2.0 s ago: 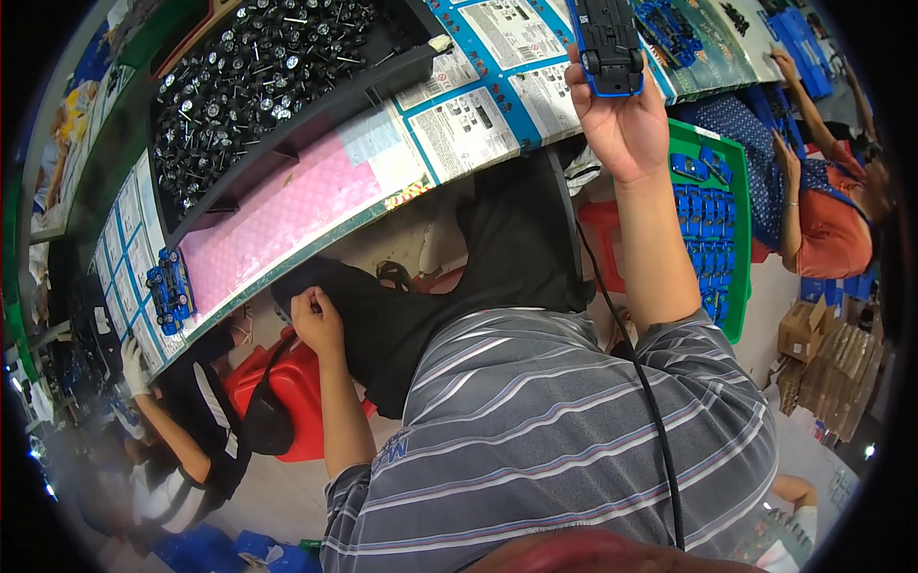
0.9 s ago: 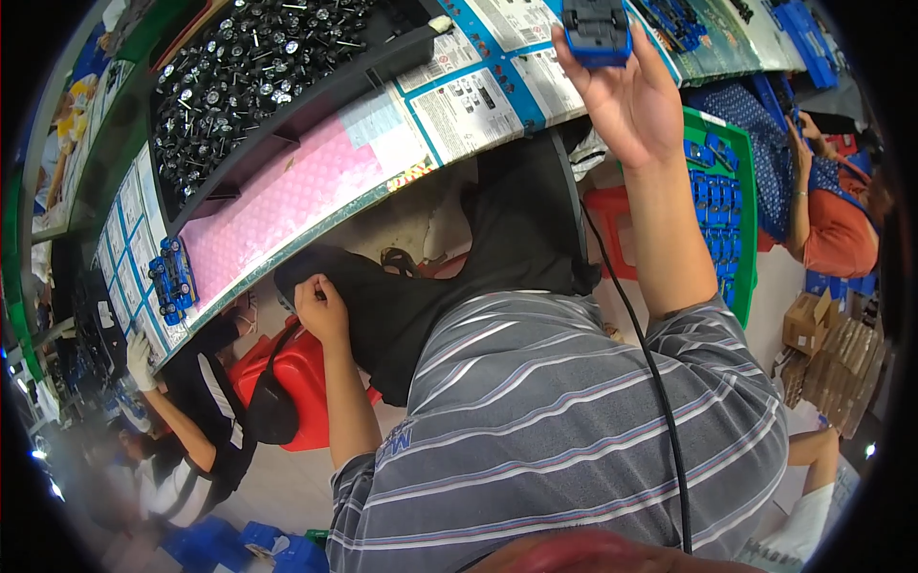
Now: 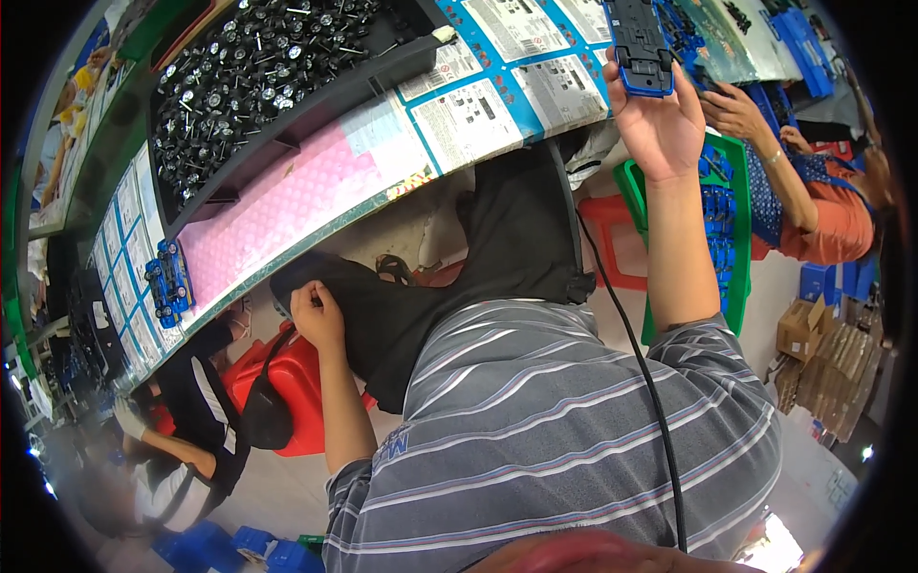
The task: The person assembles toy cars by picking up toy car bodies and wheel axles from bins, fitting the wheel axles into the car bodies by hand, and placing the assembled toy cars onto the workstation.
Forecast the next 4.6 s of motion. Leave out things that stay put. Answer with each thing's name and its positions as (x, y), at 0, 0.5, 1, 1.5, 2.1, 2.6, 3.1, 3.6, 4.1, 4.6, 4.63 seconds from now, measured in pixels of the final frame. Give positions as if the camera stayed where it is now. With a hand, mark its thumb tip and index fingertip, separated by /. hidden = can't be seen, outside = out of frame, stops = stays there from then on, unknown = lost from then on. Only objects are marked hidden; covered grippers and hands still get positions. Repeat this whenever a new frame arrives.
blue toy car with black underside: (640, 43) (718, 46) (734, 62) (728, 38) (727, 24) (725, 11) stops
blue toy car body: hidden hidden hidden hidden (659, 48) (443, 226) (389, 259) (363, 257) (364, 263) (372, 248) (372, 248)
axle with black wheels: hidden hidden hidden hidden hidden hidden hidden hidden (401, 39) (405, 252) (403, 254)
left hand: (322, 285)/(322, 284) (323, 285)/(323, 284) (327, 279)/(325, 279) (328, 276)/(326, 275) (330, 272)/(329, 273) (442, 244)/(421, 186) (395, 263)/(369, 222) (372, 264)/(344, 223) (375, 270)/(342, 234) (386, 249)/(358, 221) (387, 250)/(358, 222)
right hand: (682, 68)/(637, 41) (715, 63)/(737, 63) (728, 62)/(749, 73) (723, 49)/(740, 55) (656, 60)/(676, 43) (508, 237)/(506, 187) (377, 26)/(362, 8) (372, 25)/(373, 15) (417, 51)/(426, 47) (423, 261)/(413, 230) (423, 263)/(408, 232)

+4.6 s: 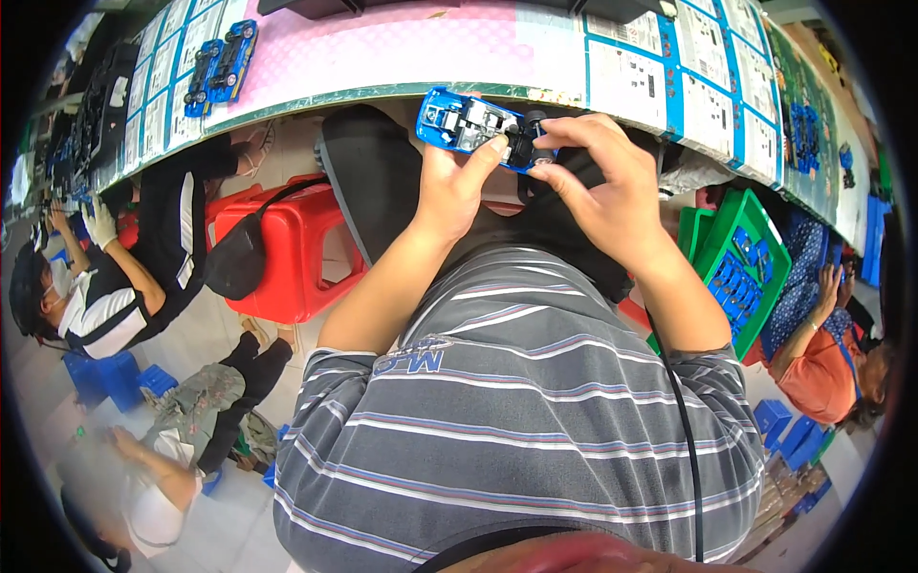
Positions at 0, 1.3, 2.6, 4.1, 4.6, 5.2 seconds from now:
blue toy car body: (483, 129) (501, 162) (500, 143) (501, 125) (496, 140) (499, 153)
axle with black wheels: (531, 148) (582, 192) (540, 158) (539, 143) hidden hidden
axle with black wheels: hidden hidden hidden (626, 4) (487, 144) (481, 164)
left hand: (501, 138)/(481, 97) (523, 175)/(501, 111) (515, 150)/(510, 127) (520, 130)/(506, 105) (533, 174)/(525, 145) (534, 197)/(512, 149)
right hand: (542, 169)/(553, 131) (561, 185)/(548, 177) (550, 186)/(560, 132) (628, 6)/outside (497, 167)/(518, 138) (478, 179)/(497, 149)

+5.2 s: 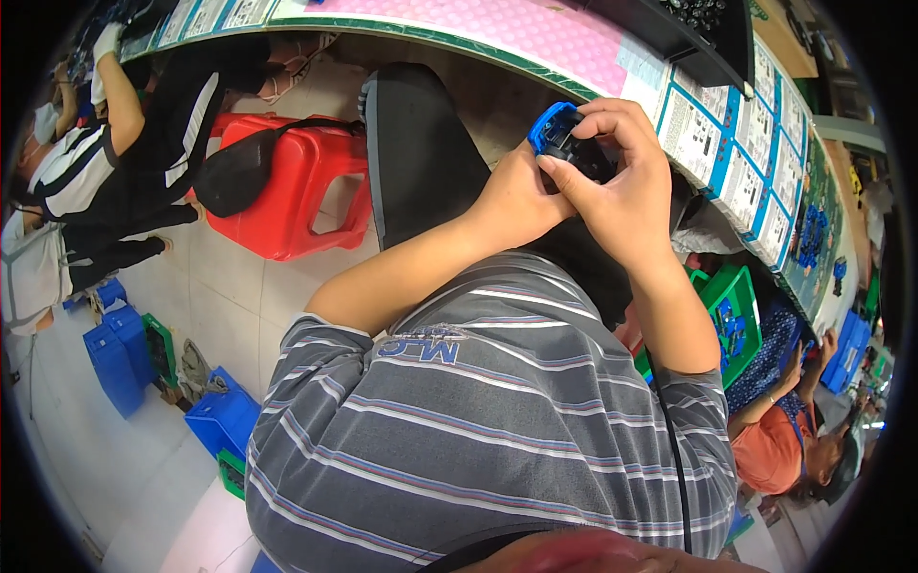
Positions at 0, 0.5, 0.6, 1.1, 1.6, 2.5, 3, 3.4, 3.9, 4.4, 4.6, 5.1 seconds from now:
blue toy car body: (569, 146) (563, 151) (562, 156) (557, 153) (563, 157) (559, 161) (465, 90) (306, 7) outside outside stops
blue toy car body: hidden hidden hidden hidden hidden hidden (789, 212) (789, 212) (789, 212) (789, 209) (776, 205) (611, 151)
axle with black wheels: hidden hidden hidden hidden hidden hidden (494, 124) (330, 56) hidden hidden hidden hidden
axle with black wheels: (565, 146) (558, 139) (552, 135) (541, 125) (556, 133) (547, 133) (438, 68) (277, 21) hidden hidden hidden hidden
left hand: (590, 197)/(581, 147) (588, 186)/(584, 161) (589, 179)/(585, 161) (577, 176)/(573, 165) (576, 187)/(576, 154) (571, 185)/(564, 143) (480, 100)/(469, 81) (307, 37)/(302, 30) outside outside (428, 56)/(422, 46) (608, 163)/(610, 129)
right hand: (556, 159)/(586, 139) (564, 172)/(586, 115) (578, 172)/(601, 115) (583, 165)/(604, 110) (561, 159)/(580, 107) (571, 149)/(590, 101) (654, 108)/(656, 92) (654, 113)/(658, 96) (653, 119)/(656, 98) (784, 212)/(803, 215) (768, 218)/(787, 224) (726, 56)/(732, 42)

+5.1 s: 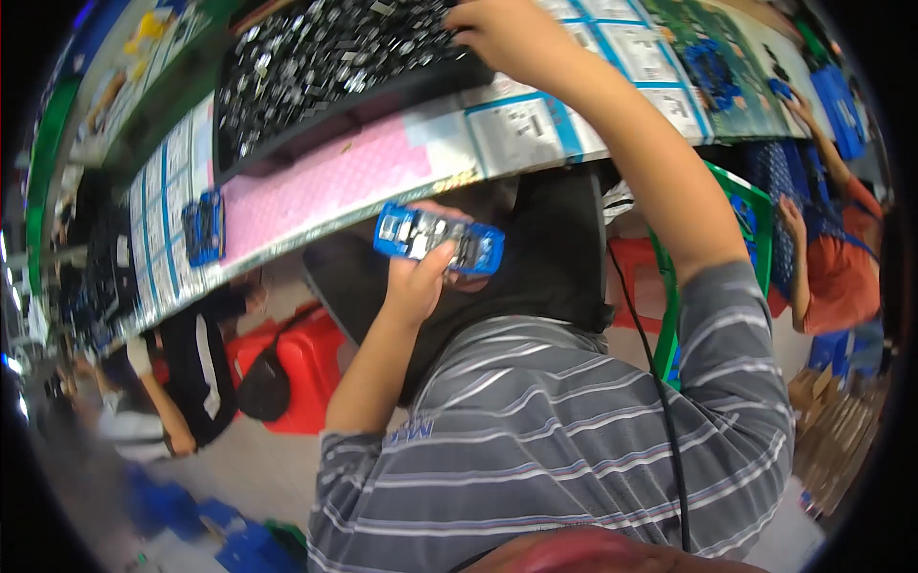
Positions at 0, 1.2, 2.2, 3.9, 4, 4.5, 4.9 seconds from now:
blue toy car body: (439, 239) (430, 258) (371, 161) stops
axle with black wheels: hidden (476, 72) (483, 202) (476, 261) (473, 262) (444, 255) (403, 138)
left hand: (450, 244)/(442, 211) (435, 257)/(430, 234) (377, 166)/(310, 172) (468, 248)/(463, 243) (467, 248)/(461, 243) (439, 238)/(433, 236) (408, 218)/(405, 210)
right hand: (465, 52)/(459, 35) (472, 88)/(482, 71) (494, 228)/(488, 167) (473, 242)/(468, 235) (472, 243)/(467, 236) (453, 289)/(436, 228) (411, 151)/(402, 110)

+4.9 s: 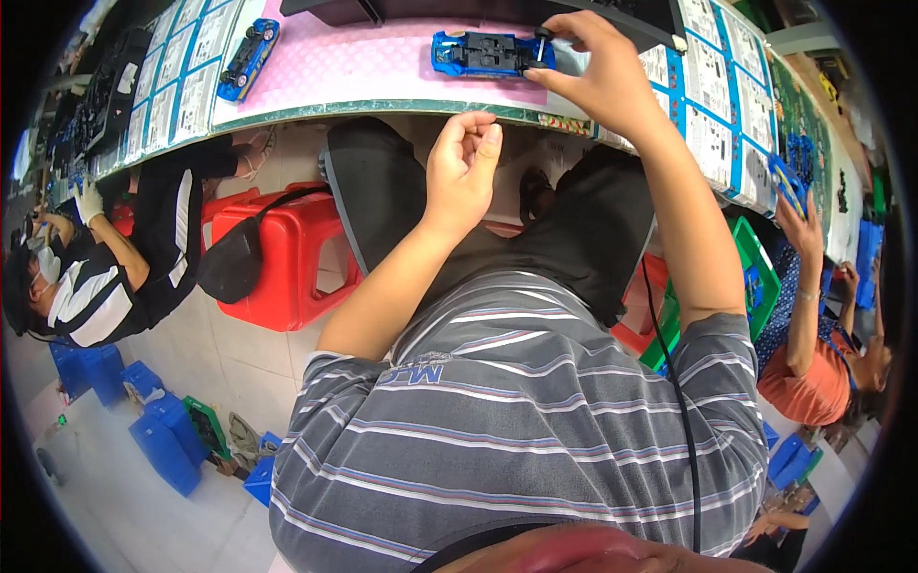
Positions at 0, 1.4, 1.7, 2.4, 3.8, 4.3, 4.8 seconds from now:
blue toy car body: (493, 54) (500, 129) (504, 136) (503, 145) (343, 122) (177, 120) (193, 92)
blue toy car with yellow decals: hidden (749, 115) (749, 115) (749, 115) (748, 113) (678, 114) (440, 66)
axle with black wheels: (541, 52) (538, 142) (540, 151) hidden (380, 125) (193, 129) hidden
axle with black wheels: hidden outside (592, 19) (497, 139) (305, 118) (162, 112) hidden
left hand: (503, 133)/(500, 122) (516, 133)/(523, 131) (523, 144)/(526, 138) (532, 178)/(537, 163) (336, 120)/(328, 103) (163, 116)/(168, 114) (188, 85)/(179, 94)
right hand: (541, 68)/(555, 25) outside (592, 18)/outside (492, 170)/(502, 109) (758, 123)/(778, 107) (683, 140)/(703, 107) (497, 93)/(489, 41)

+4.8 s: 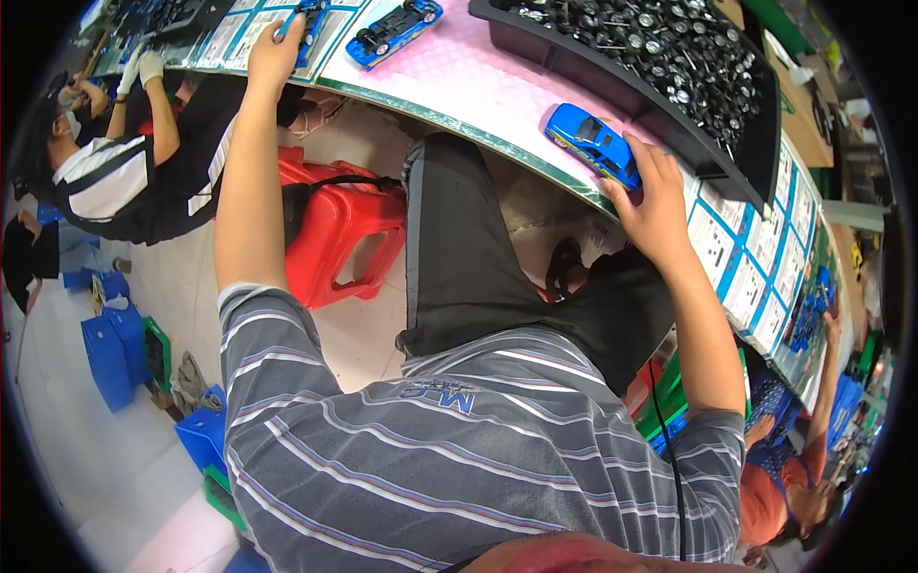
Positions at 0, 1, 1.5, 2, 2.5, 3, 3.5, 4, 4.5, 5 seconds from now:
blue toy car with wheels: (393, 32) (320, 24) stops
blue toy car with yellow decals: (594, 148) (583, 141) (431, 25) outside stops
blue toy car with yellow decals: hidden hidden hidden hidden (804, 214) (787, 210) (696, 211) (640, 182) (711, 220) (688, 190)
left hand: (304, 19)/(286, 23) (333, 43)/(292, 42) (367, 84)/(332, 72) (395, 123)/(367, 93) (421, 127)/(397, 95) (422, 138)/(403, 99) (430, 134)/(400, 97) (504, 182)/(493, 143) (479, 194)/(473, 168) (501, 198)/(499, 176)
right hand: (612, 184)/(627, 136) (597, 176)/(623, 132) (461, 105)/(489, 55) (619, 209)/(626, 187) (761, 245)/(774, 237) (788, 231)/(798, 205) (705, 239)/(733, 199) (650, 209)/(659, 163) (711, 243)/(737, 205) (682, 213)/(710, 181)

